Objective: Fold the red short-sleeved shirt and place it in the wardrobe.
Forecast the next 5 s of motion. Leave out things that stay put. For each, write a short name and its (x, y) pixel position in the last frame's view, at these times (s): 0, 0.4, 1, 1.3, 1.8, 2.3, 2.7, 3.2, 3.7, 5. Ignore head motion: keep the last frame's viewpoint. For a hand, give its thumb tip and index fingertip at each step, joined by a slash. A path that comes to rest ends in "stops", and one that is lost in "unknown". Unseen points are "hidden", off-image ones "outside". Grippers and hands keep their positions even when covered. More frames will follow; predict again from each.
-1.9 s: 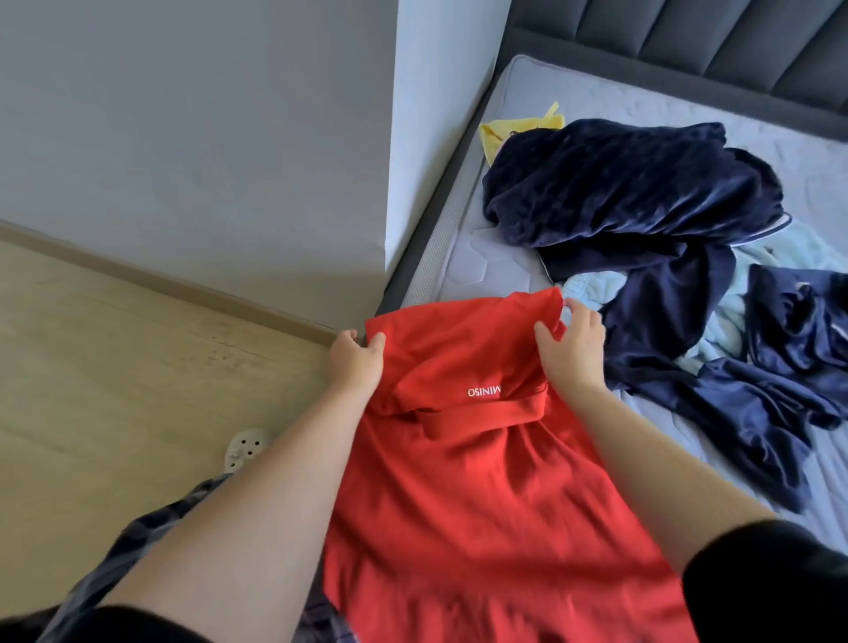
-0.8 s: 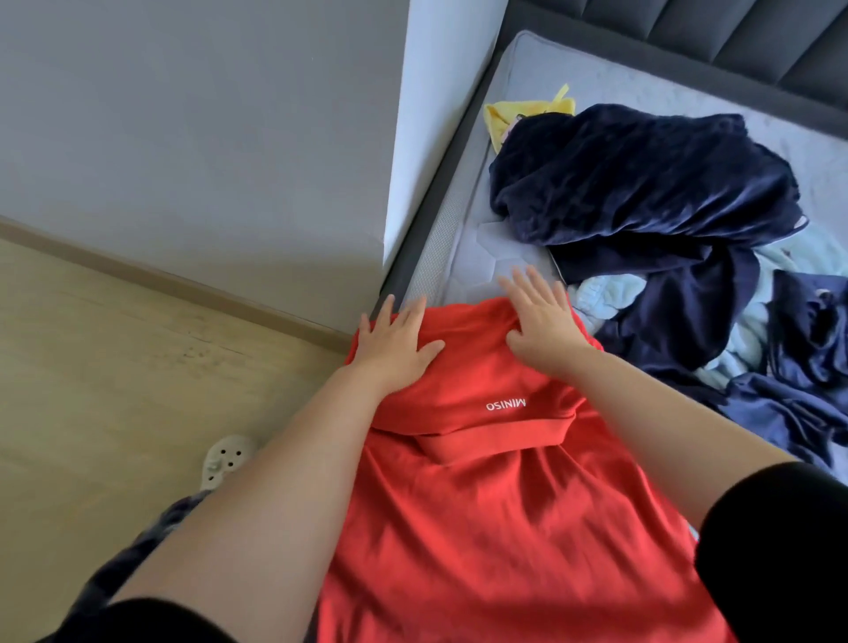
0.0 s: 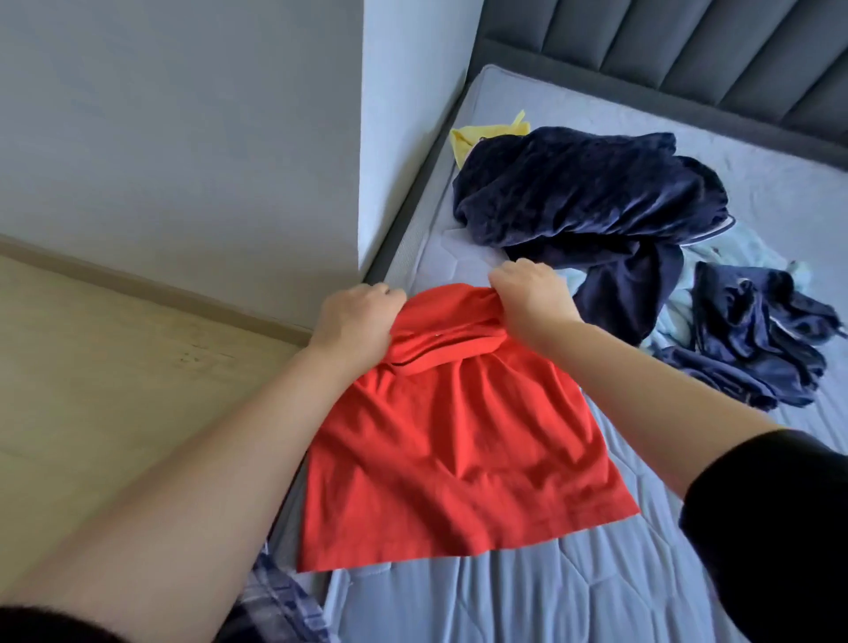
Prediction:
red short-sleeved shirt: (453, 431) (464, 452) (464, 455) (464, 458) (465, 461) (459, 464) (454, 465) (463, 465) (410, 443) (456, 433)
left hand: (383, 323)/(390, 308) (427, 504)/(415, 483) (478, 476)/(476, 413) (463, 498)/(473, 447) (445, 452)/(437, 405) (442, 454)/(429, 400) (361, 426)/(318, 394) (355, 418)/(341, 422) (285, 401)/(275, 406) (412, 430)/(414, 412)
right hand: (513, 298)/(505, 292) (543, 466)/(537, 461) (544, 353)/(571, 355) (573, 371)/(573, 375) (598, 384)/(597, 407) (594, 408)/(607, 379) (446, 431)/(454, 394) (447, 430)/(456, 394) (446, 350)/(456, 331) (482, 417)/(481, 393)

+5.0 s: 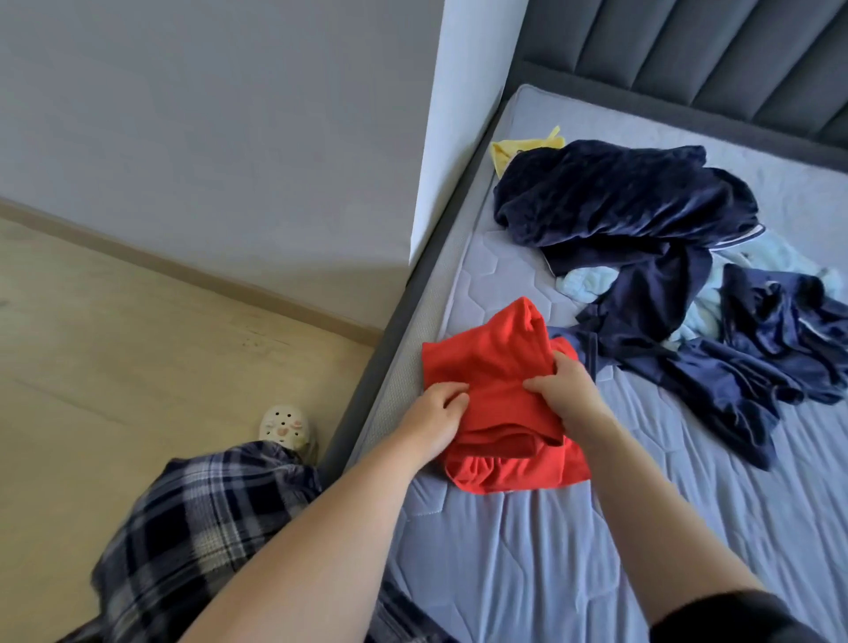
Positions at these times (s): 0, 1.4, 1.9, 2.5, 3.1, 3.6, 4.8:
red short-sleeved shirt: (501, 400) (464, 436) (464, 442) (454, 432) (465, 434) (470, 428) (463, 395)
left hand: (464, 395)/(464, 383) (465, 453)/(451, 393) (459, 468)/(460, 413) (406, 395)/(394, 384) (424, 401)/(409, 418) (430, 399)/(417, 411) (400, 362)/(429, 381)
right hand: (524, 388)/(523, 368) (505, 383)/(517, 393) (469, 351)/(486, 357) (493, 388)/(511, 361) (512, 444)/(509, 430) (515, 436)/(492, 462) (497, 376)/(483, 378)

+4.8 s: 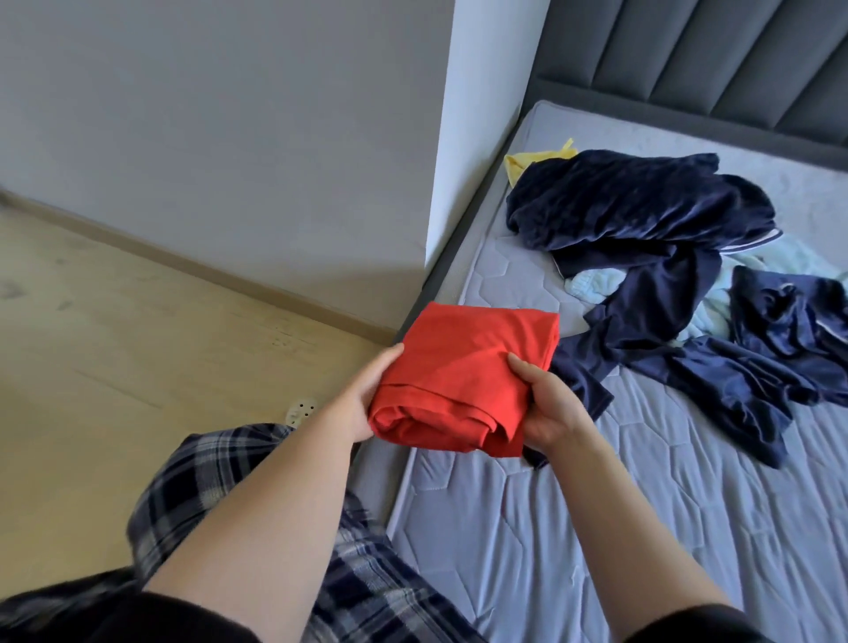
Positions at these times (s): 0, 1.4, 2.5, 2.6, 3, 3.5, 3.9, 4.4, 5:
red short-sleeved shirt: (466, 378) outside outside hidden hidden hidden hidden hidden hidden
left hand: (410, 347)/(436, 366) outside unknown
right hand: (497, 360)/(485, 363) outside outside unknown

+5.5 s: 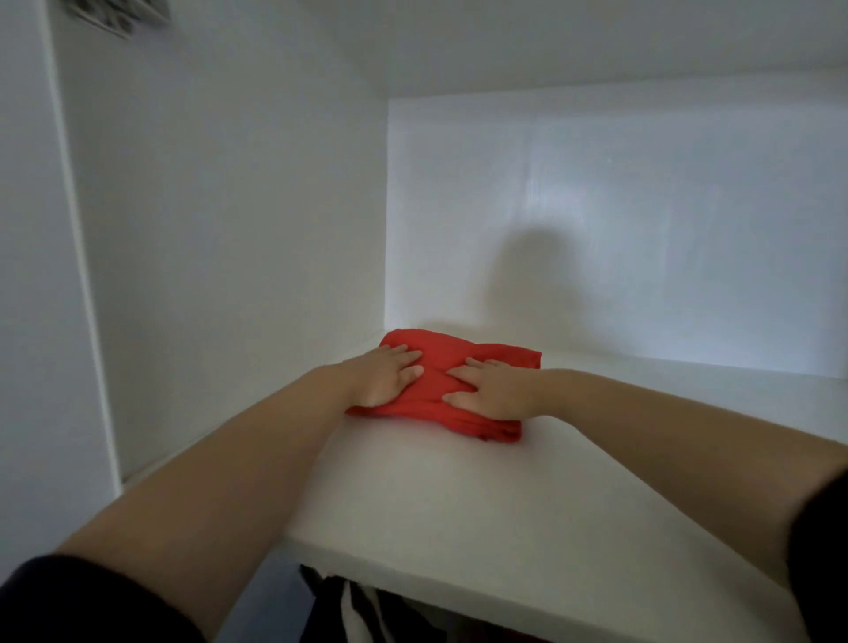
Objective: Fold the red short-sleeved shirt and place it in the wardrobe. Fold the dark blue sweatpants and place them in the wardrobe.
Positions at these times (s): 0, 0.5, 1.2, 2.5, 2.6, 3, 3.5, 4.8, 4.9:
red short-sleeved shirt: (448, 382) (398, 342) (409, 331) hidden hidden hidden hidden hidden hidden
left hand: (420, 366)/(416, 347) (376, 368)/(365, 349) (379, 382)/(368, 370) unknown
right hand: (440, 394)/(446, 366) (407, 354)/(406, 336) (423, 354)/(436, 349) unknown

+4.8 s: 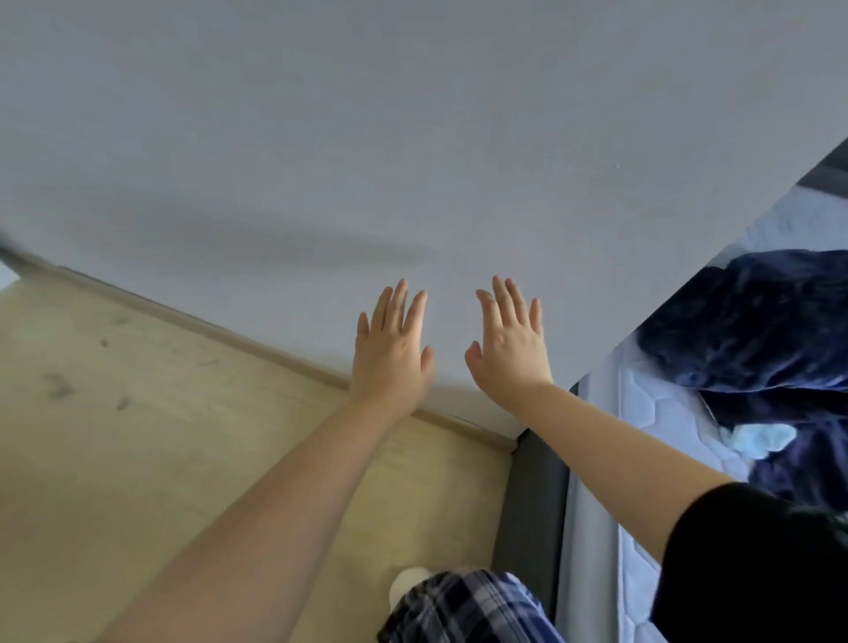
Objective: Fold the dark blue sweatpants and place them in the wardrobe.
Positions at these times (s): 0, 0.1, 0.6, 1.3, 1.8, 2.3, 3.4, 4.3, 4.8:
dark blue sweatpants with white stripes: hidden hidden outside outside outside outside (738, 603) (737, 597) (739, 612)
left hand: (425, 341)/(416, 286) (426, 369)/(420, 318) (591, 466)/(590, 409) (640, 565)/(629, 526) (611, 534)/(608, 529) (585, 513)/(608, 527) (616, 537)/(609, 521) (641, 543)/(649, 543) (644, 524)/(637, 519)
right hand: (478, 338)/(481, 288) (475, 362)/(477, 314) (644, 468)/(647, 413) (727, 570)/(725, 557) (708, 562)/(735, 542) (701, 528)/(680, 512) (647, 579)/(645, 554) (709, 558)/(693, 555) (742, 570)/(739, 575)

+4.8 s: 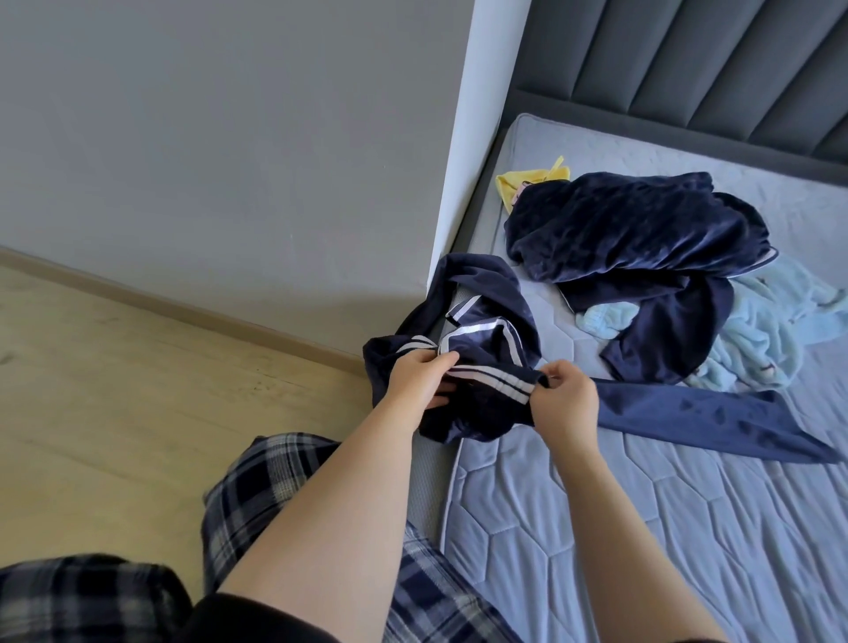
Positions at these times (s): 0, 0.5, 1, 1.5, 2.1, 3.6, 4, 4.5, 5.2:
dark blue sweatpants with white stripes: (488, 365) (492, 375) (486, 369) (484, 364) (487, 379) outside outside outside outside
left hand: (456, 354)/(455, 355) (504, 348)/(500, 326) (491, 358)/(483, 337) (469, 337)/(463, 322) (458, 327)/(459, 318) unknown
right hand: (542, 382)/(534, 381) (543, 370)/(547, 361) (517, 393)/(504, 338) (459, 414)/(467, 412) (491, 407)/(500, 412) unknown

